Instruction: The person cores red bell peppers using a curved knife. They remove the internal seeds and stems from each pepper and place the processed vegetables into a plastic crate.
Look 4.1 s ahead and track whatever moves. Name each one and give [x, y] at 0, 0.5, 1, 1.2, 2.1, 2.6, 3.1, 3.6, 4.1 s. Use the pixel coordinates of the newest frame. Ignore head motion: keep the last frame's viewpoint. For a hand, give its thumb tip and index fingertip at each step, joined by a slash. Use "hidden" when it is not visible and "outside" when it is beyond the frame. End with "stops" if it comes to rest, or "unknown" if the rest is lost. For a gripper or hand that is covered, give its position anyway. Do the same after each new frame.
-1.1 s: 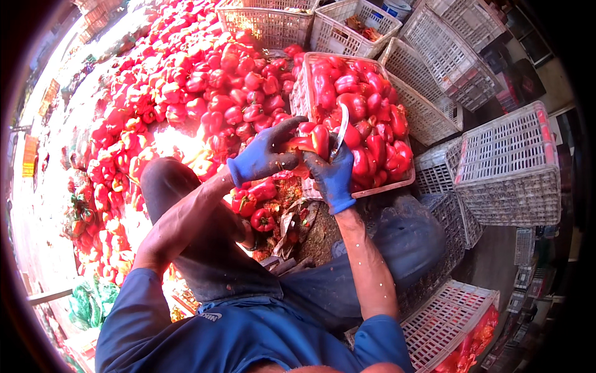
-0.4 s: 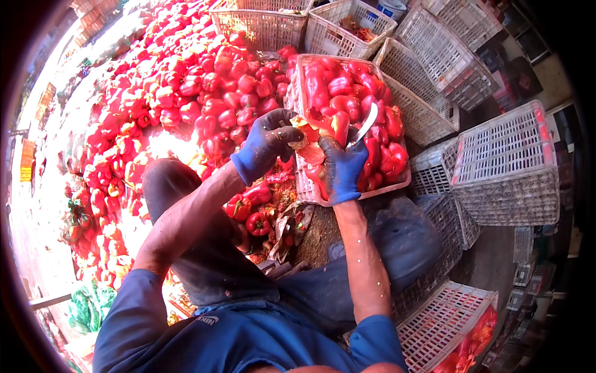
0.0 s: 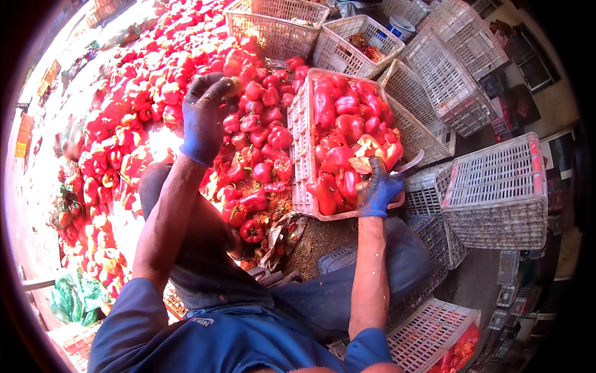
curved knife: [411, 163] [372, 89] [375, 83] [360, 75] [361, 76] [368, 74] [303, 114] [382, 81] hidden
red bell pepper: [369, 153] [366, 97] [364, 93] [350, 90] hidden hidden hidden hidden hidden
pepper seed core with stem: [233, 89] [247, 88] [241, 103] [245, 105] [225, 89] [162, 134] [271, 158] [180, 181] hidden
left hand: [230, 85]/[231, 79] [236, 88]/[241, 81] [238, 118]/[235, 95] [231, 101]/[237, 95] [213, 85]/[225, 75] [162, 144]/[160, 95] [271, 163]/[270, 127] [188, 194]/[178, 173] [163, 285]/[160, 269]
right hand: [375, 155]/[389, 148] [371, 102]/[382, 91] [364, 98]/[370, 89] [350, 85]/[356, 84] [361, 84]/[361, 87] [346, 91]/[346, 87] [284, 146]/[284, 140] [364, 104]/[362, 98] [405, 128]/[409, 117]

